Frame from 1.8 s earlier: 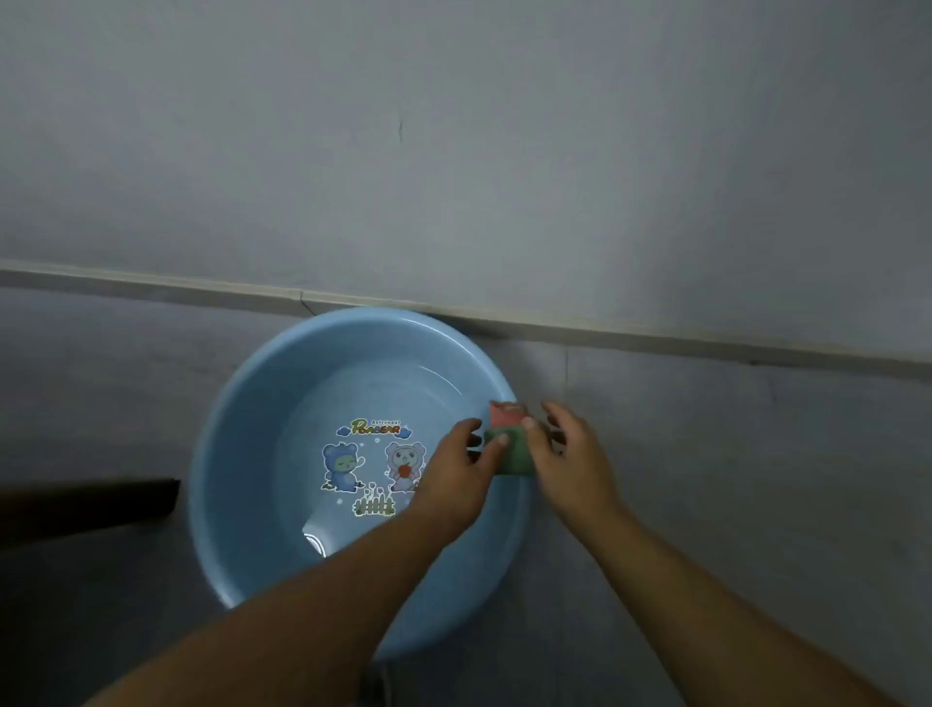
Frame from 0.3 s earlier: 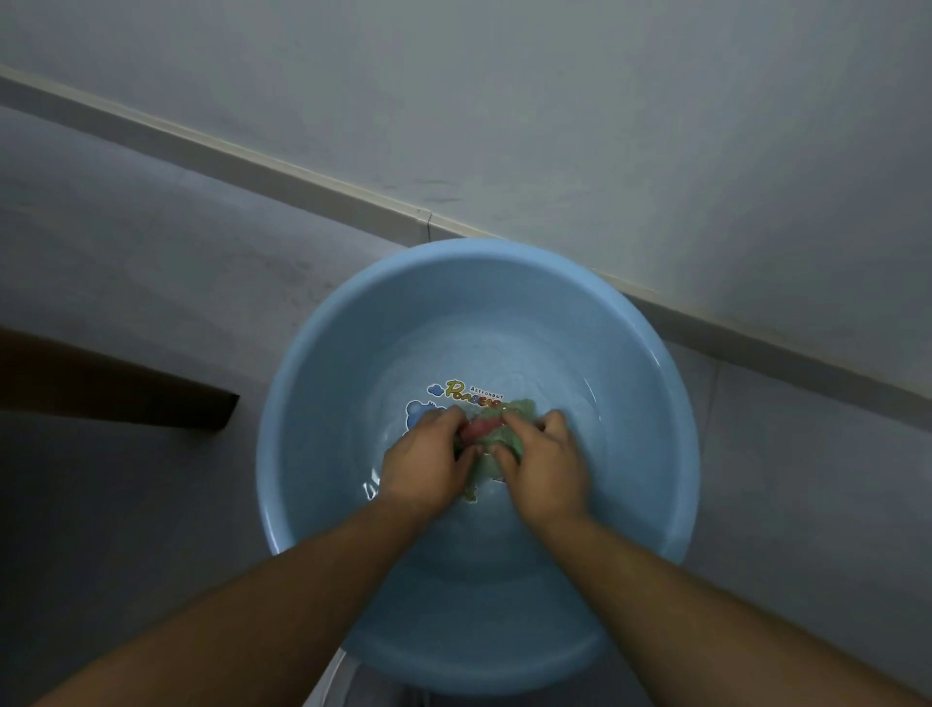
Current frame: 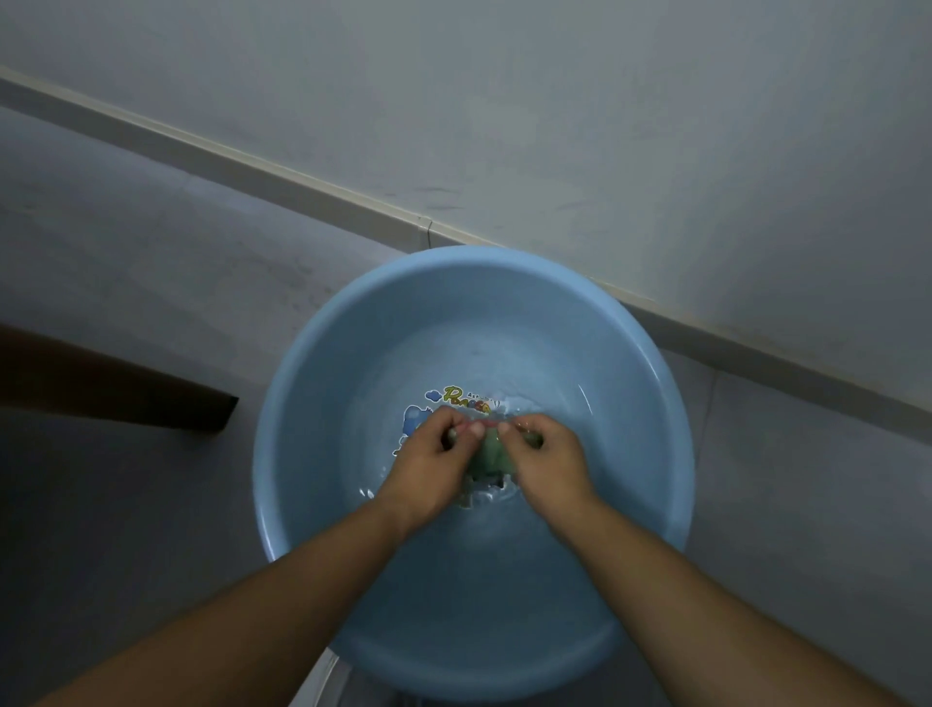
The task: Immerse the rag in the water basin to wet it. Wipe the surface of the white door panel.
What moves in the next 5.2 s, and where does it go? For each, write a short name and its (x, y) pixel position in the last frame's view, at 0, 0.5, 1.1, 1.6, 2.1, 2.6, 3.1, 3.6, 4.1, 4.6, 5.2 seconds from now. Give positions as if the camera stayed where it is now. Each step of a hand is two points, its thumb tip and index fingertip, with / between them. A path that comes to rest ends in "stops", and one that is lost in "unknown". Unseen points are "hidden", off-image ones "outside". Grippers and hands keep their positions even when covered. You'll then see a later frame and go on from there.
green and pink rag: (492, 446) (493, 442) (495, 438) (500, 437) hidden hidden hidden (567, 381) hidden hidden hidden
left hand: (475, 425)/(468, 443) (492, 400)/(515, 421) (480, 422)/(471, 421) (483, 393)/(488, 409) (477, 388)/(497, 420) (478, 384)/(503, 407) (482, 388)/(502, 430) (566, 307)/(537, 343) unknown
right hand: (502, 428)/(499, 435) (508, 401)/(492, 426) (495, 432)/(502, 419) (500, 391)/(484, 404) (497, 388)/(477, 412) (497, 382)/(476, 411) (504, 396)/(487, 428) (571, 343)/(570, 350) unknown

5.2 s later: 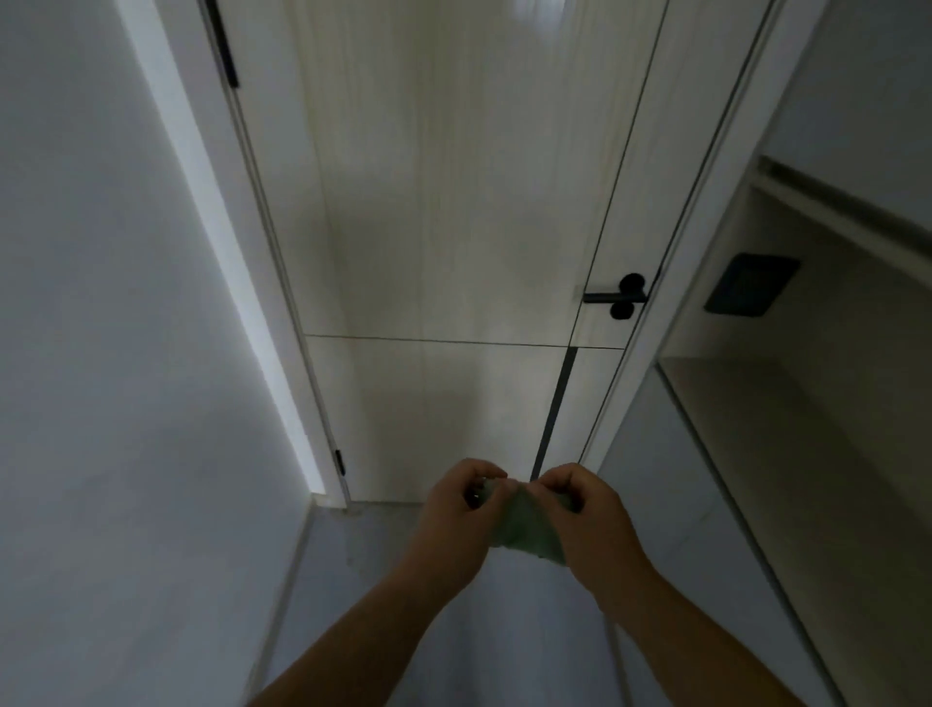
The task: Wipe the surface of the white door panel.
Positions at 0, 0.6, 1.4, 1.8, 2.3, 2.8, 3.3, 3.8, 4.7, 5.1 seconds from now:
green and pink rag: (524, 522) (601, 314) (608, 292) (603, 294) (629, 284) (635, 297) (615, 298) (591, 302) (594, 203) outside
left hand: (508, 484)/(510, 486) (593, 298)/(593, 294) (588, 293)/(590, 298) (578, 292)/(588, 297) (583, 299)/(591, 297) (584, 298)/(591, 296) (582, 300)/(582, 297) (586, 296)/(580, 303) (557, 199)/(553, 204) outside
right hand: (530, 488)/(530, 493) (608, 306)/(610, 304) (601, 302)/(597, 290) (583, 309)/(591, 286) (623, 285)/(642, 274) (634, 297)/(636, 286) (621, 295)/(619, 291) (599, 297)/(589, 294) (599, 196)/(590, 188) outside

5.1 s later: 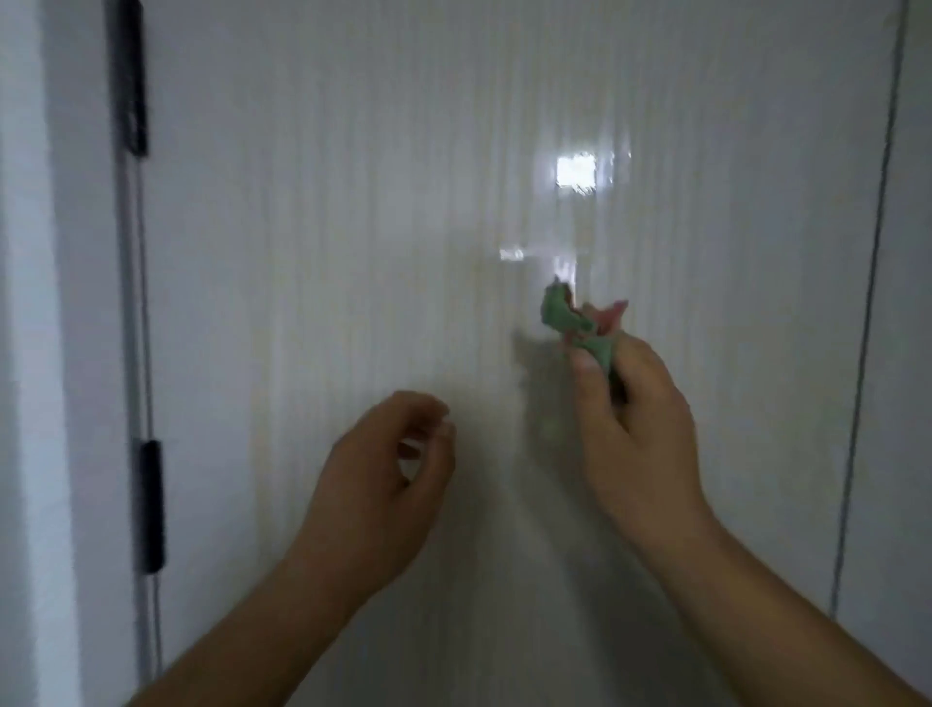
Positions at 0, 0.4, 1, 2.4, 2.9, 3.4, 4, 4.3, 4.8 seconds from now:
green and pink rag: (584, 327) (318, 46) outside outside outside outside outside outside outside
left hand: (445, 425)/(453, 429) (231, 119)/(220, 74) (247, 85)/outside (228, 100)/(204, 25) (235, 103)/(214, 25) (228, 104)/(214, 26) (235, 107)/(237, 42) (237, 103)/(242, 39) (309, 93)/(309, 32)
right hand: (573, 359)/(555, 362) (314, 75)/(308, 18) outside outside outside outside outside outside outside

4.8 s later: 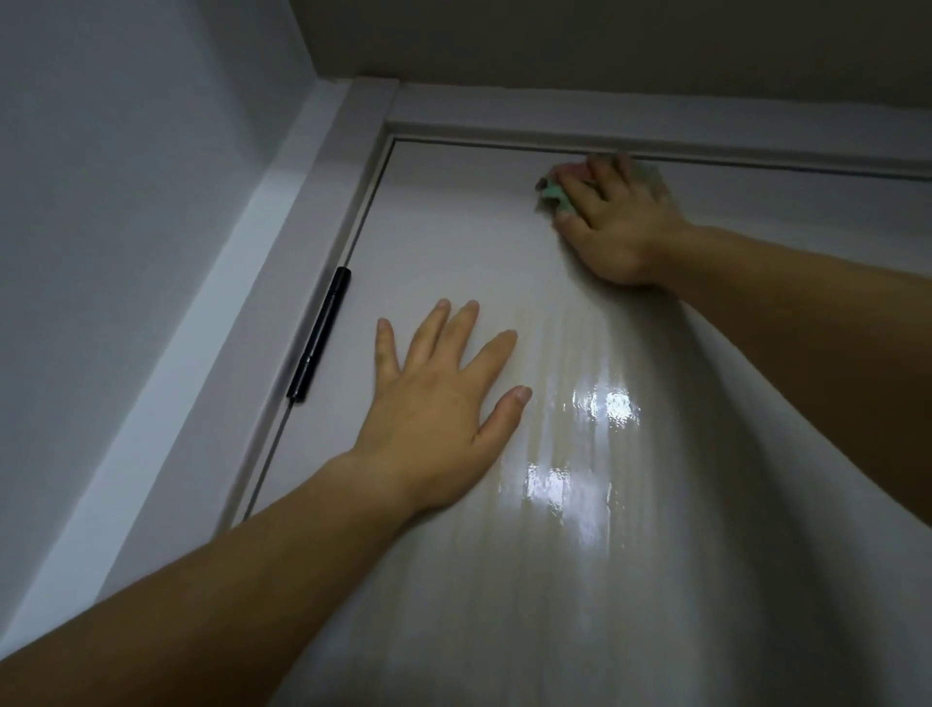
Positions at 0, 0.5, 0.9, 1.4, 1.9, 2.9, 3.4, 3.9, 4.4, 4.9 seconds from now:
green and pink rag: (585, 187) (576, 205) (626, 244) (649, 237) (737, 195) (823, 267) (907, 275) outside outside outside
left hand: (518, 384)/(507, 322) (579, 374)/(567, 313) (586, 381)/(567, 318) (634, 376)/(605, 312) (678, 375)/(642, 317) (817, 385)/(765, 311) (861, 412)/(811, 335) (894, 402)/(818, 334) outside outside
right hand: (558, 205)/(563, 163) (554, 234)/(551, 187) (611, 281)/(595, 224) (642, 265)/(625, 213) (712, 220)/(706, 177) (808, 307)/(778, 242) (893, 309)/(866, 245) (904, 248)/(898, 200) outside outside

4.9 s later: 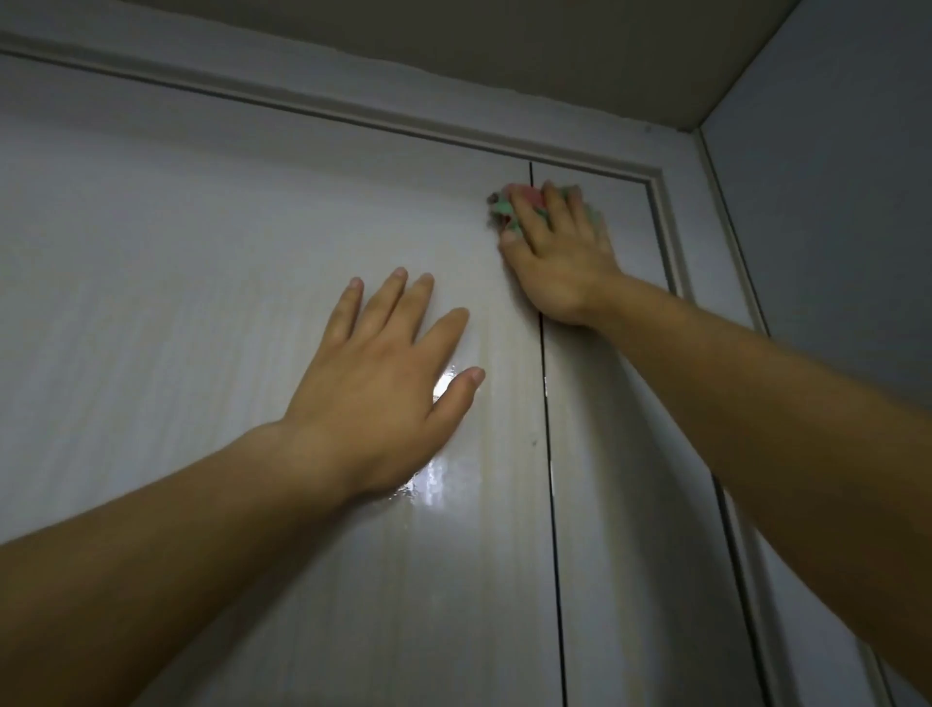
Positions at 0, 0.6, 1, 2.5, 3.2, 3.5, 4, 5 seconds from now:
green and pink rag: (537, 210) (600, 238) (625, 316) (523, 290) (420, 322) (441, 231) (349, 254) (134, 306)
left hand: (476, 363)/(462, 299) (493, 378)/(477, 307) (494, 377)/(474, 312) (397, 383)/(378, 315) (333, 389)/(327, 312) (231, 377)/(239, 315) (166, 386)/(185, 305) outside/(6, 312)
right hand: (509, 231)/(518, 187) (572, 254)/(583, 211) (588, 338)/(609, 277) (501, 322)/(498, 259) (401, 369)/(391, 293) (407, 254)/(417, 202) (317, 289)/(326, 226) (110, 361)/(99, 280)

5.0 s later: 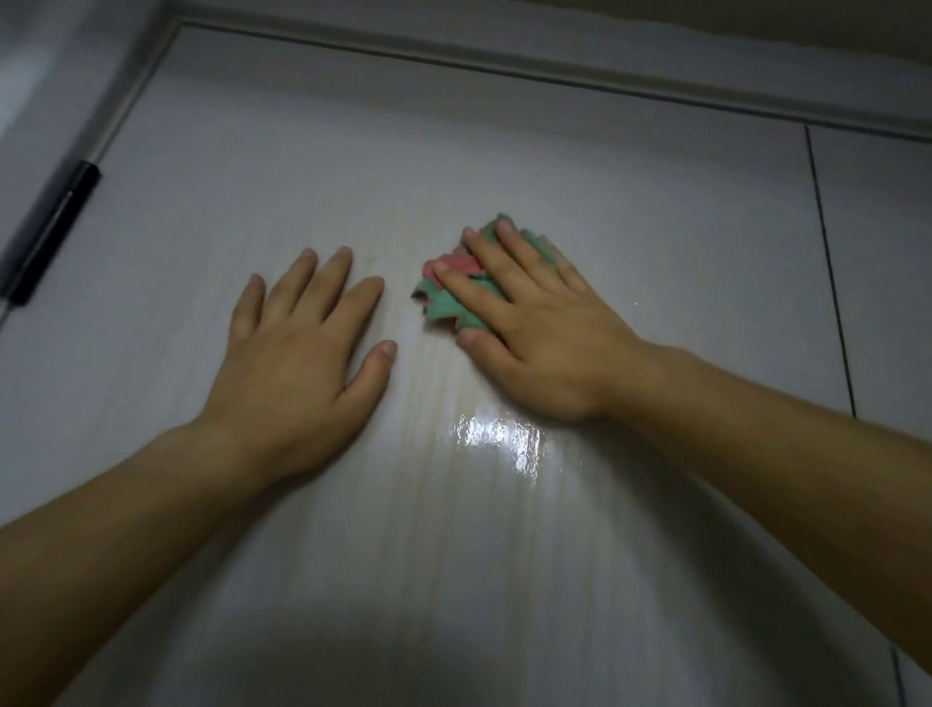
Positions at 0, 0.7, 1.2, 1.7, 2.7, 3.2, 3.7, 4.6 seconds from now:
green and pink rag: (478, 276) (406, 234) (295, 243) (210, 218) (174, 182) (142, 246) (138, 366) (230, 379)
left hand: (384, 339)/(372, 277) (247, 344)/(250, 277) (173, 348)/(185, 269) (118, 377)/(149, 312) (39, 480)/(65, 386) (30, 526)/(42, 422) (25, 542)/(35, 436) (107, 547)/(129, 443)
right hand: (464, 323)/(444, 252) (378, 274)/(378, 206) (273, 296)/(270, 226) (190, 257)/(193, 194) (144, 220)/(151, 158) (109, 291)/(126, 224) (119, 434)/(118, 352) (220, 443)/(213, 362)

